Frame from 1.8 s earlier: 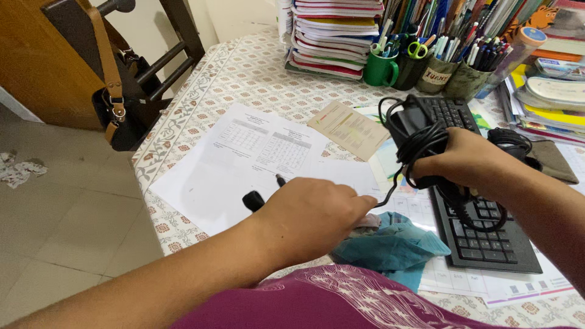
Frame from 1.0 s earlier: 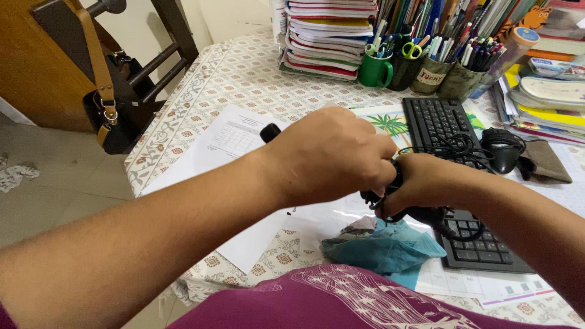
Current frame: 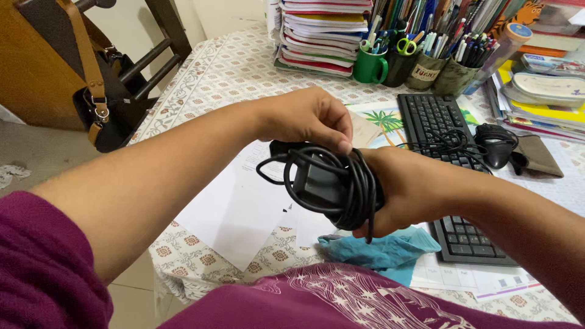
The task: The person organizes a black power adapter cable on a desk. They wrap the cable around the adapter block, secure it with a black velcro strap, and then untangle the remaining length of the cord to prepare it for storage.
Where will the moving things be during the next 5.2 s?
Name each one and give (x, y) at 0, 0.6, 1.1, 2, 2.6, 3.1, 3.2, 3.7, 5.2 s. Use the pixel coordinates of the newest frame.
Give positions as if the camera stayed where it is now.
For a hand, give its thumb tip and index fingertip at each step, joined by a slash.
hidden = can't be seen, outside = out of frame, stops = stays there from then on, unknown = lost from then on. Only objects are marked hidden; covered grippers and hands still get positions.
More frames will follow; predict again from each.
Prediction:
black power adapter with cable and velcro strap: (349, 187) (349, 190) (347, 195) (360, 174) (386, 164) (398, 167) stops
left hand: (346, 150)/(343, 148) (324, 153)/(337, 142) (322, 149)/(326, 144) (327, 125)/(323, 136) (330, 176)/(337, 167) (327, 206)/(340, 172) (328, 206)/(340, 169) (328, 176)/(327, 166) (329, 164)/(331, 172)
right hand: (360, 238)/(340, 190) (364, 240)/(329, 149) (356, 238)/(331, 142) (367, 230)/(334, 132) (388, 206)/(369, 164) (406, 209)/(363, 149) (406, 211)/(365, 150) (406, 203)/(369, 144) (415, 202)/(365, 152)

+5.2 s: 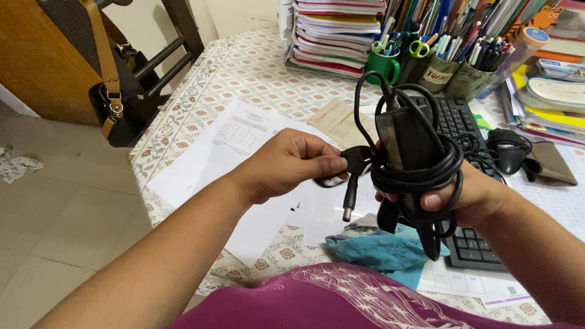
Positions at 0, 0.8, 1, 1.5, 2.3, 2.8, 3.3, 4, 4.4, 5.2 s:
black power adapter with cable and velcro strap: (414, 169) (408, 170) (410, 170) (409, 172) (394, 175) (402, 171) (404, 170) (408, 167) (412, 166) (421, 165)
left hand: (342, 164)/(343, 173) (344, 165)/(355, 171) (343, 168)/(354, 170) (345, 169)/(342, 174) (350, 169)/(315, 167) (314, 140)/(307, 160) (323, 152)/(288, 157) (344, 165)/(354, 166) (357, 169)/(360, 165) (362, 149)/(367, 148)
right hand: (430, 205)/(378, 153) (420, 210)/(376, 158) (420, 210)/(376, 157) (419, 211)/(376, 159) (403, 215)/(364, 166) (408, 211)/(369, 159) (412, 209)/(373, 157) (418, 205)/(376, 156) (427, 203)/(374, 156) (450, 198)/(370, 144)

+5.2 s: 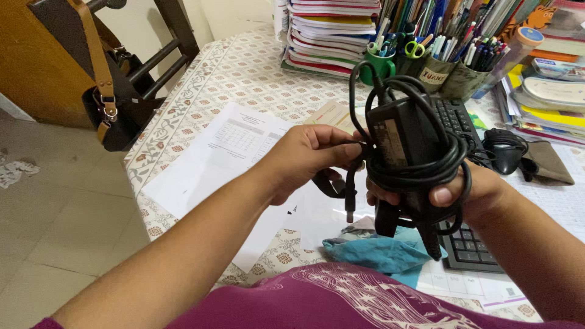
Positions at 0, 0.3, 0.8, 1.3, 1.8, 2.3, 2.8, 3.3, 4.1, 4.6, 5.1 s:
black power adapter with cable and velcro strap: (414, 164) (426, 160) (424, 160) (388, 160) (356, 155) (336, 159) (325, 155) (312, 142) (310, 127) (284, 113) (298, 122)
left hand: (356, 149)/(362, 148) (349, 152)/(364, 152) (359, 156)/(373, 154) (358, 173)/(376, 158) (382, 196)/(376, 154) (357, 193)/(363, 159) (334, 182)/(345, 151) (327, 176)/(332, 131) (343, 167)/(323, 108) (311, 113)/(300, 106) (314, 113)/(315, 118)
right hand: (442, 198)/(364, 144) (468, 196)/(362, 140) (469, 193)/(352, 131) (381, 207)/(367, 159) (353, 207)/(354, 139) (379, 202)/(346, 117) (391, 149)/(384, 117) (373, 146)/(365, 145) (402, 115)/(395, 103) (364, 130)/(366, 151) (352, 153)/(344, 165)

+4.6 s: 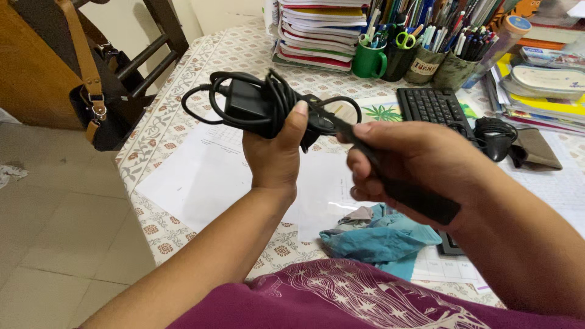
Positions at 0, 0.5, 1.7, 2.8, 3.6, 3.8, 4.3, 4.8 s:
black power adapter with cable and velcro strap: (274, 108) (289, 117) (308, 125) (348, 143) (370, 132) (386, 120) (422, 103) (470, 97)
left hand: (302, 106)/(291, 100) (305, 107)/(307, 112) (308, 116)/(328, 141) (347, 139)/(362, 140) (365, 134)/(374, 141) (363, 126)/(370, 139) (364, 109)/(365, 108) (419, 121)/(390, 108)
right hand: (357, 123)/(359, 145) (345, 147)/(336, 160) (340, 145)/(328, 159) (400, 117)/(403, 126) (358, 170)/(365, 142) (381, 155)/(379, 131) (451, 122)/(402, 108) (526, 124)/(444, 84)

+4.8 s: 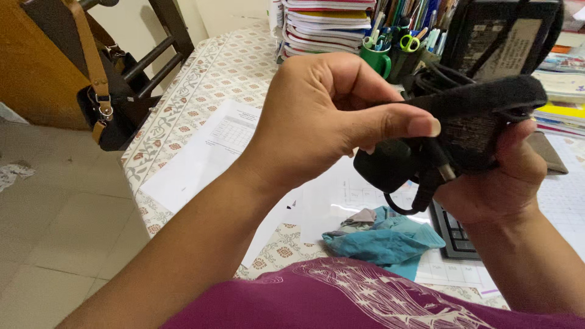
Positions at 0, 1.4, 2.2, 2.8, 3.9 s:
black power adapter with cable and velcro strap: (475, 101) (498, 104) (512, 122) (509, 129) (533, 164)
left hand: (425, 123)/(396, 111) (433, 100)/(423, 90) (444, 118)/(457, 87) (466, 128)/(470, 100) (512, 156)/(489, 129)
right hand: (530, 128)/(450, 88) (572, 147)/(479, 93) outside/(492, 89) outside/(500, 93) (524, 121)/(450, 97)

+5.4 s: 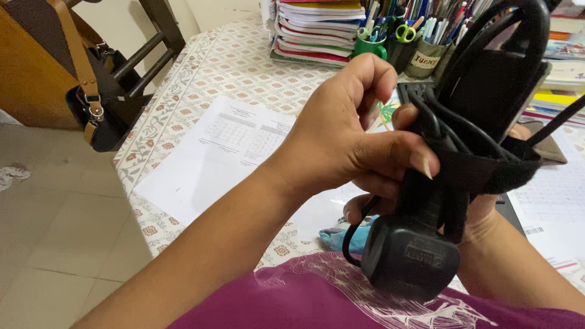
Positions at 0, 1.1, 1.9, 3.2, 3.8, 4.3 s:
black power adapter with cable and velcro strap: (471, 151) (421, 151) (390, 134) (390, 129) (397, 121) (391, 125)
left hand: (435, 156)/(378, 107) (380, 148)/(369, 128) (334, 126)/(345, 122) (340, 134)/(335, 131) (352, 117)/(332, 107) (333, 128)/(332, 132)
right hand: (515, 128)/(406, 124) (475, 124)/(364, 124) (435, 115)/(360, 120) (400, 144)/(373, 134) (407, 141)/(381, 127) (394, 151)/(371, 128)

